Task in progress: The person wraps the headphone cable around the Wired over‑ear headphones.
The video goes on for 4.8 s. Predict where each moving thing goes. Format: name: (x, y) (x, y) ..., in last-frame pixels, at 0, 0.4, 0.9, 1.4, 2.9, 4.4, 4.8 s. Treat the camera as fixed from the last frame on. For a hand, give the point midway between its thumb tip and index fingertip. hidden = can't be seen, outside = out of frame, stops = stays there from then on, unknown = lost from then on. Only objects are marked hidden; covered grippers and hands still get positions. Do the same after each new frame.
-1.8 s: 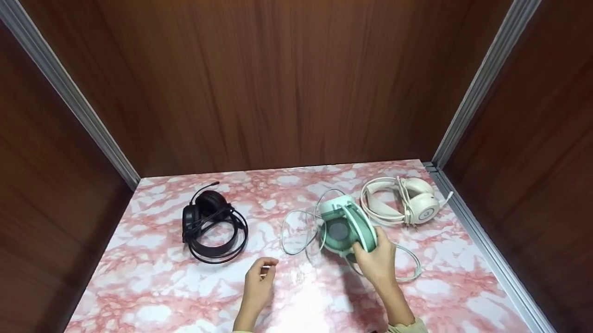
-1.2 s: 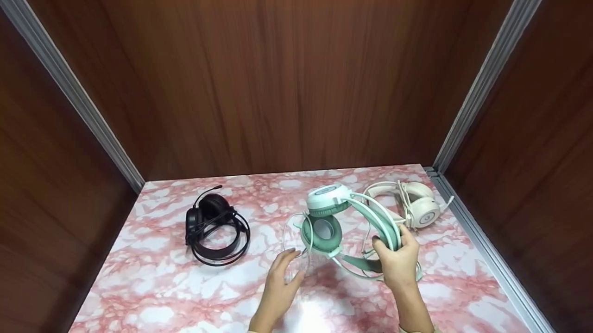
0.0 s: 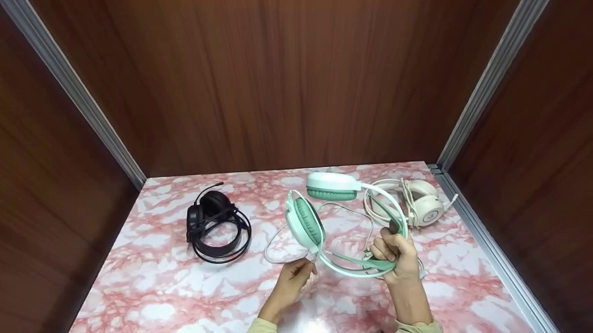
mint green wired headphones: (343, 224) (340, 233) (330, 261) (324, 247) (347, 210) (337, 229) (343, 198)
left hand: (318, 265) (314, 256) (292, 219) (288, 209) (310, 262) (272, 206) (305, 236)
right hand: (394, 237) (390, 234) (378, 245) (355, 231) (403, 217) (367, 217) (374, 200)

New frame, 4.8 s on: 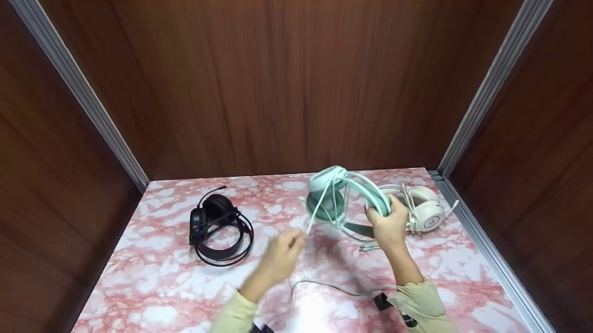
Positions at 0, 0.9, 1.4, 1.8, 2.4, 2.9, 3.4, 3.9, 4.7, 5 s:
mint green wired headphones: (346, 203) (336, 203) (344, 220) (355, 266) (344, 232) (343, 194) (348, 192) (348, 211) (336, 267) (325, 249)
left hand: (308, 239) (313, 262) unknown
right hand: (376, 204) (389, 212) (406, 216) (395, 224) (365, 220) (378, 199) (397, 204) (408, 210) (374, 243) (358, 237)

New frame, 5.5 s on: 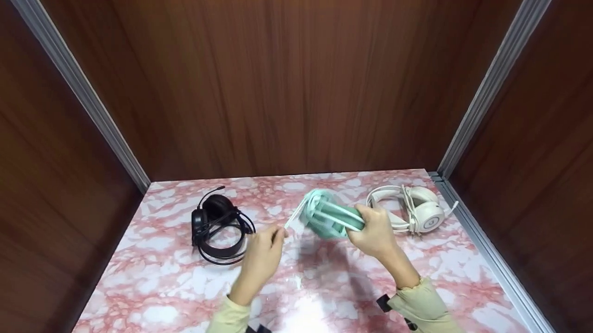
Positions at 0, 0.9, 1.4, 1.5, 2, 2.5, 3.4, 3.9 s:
mint green wired headphones: (331, 215) (323, 223) (325, 235) (324, 236) (321, 234) (313, 221) (289, 206) (290, 211)
left hand: (292, 230) (316, 255) (316, 256) (315, 253) (307, 247) (298, 232) (283, 215) (286, 217)
right hand: (357, 221) (369, 235) (373, 252) (373, 252) (360, 250) (351, 231) (351, 252) (349, 255)

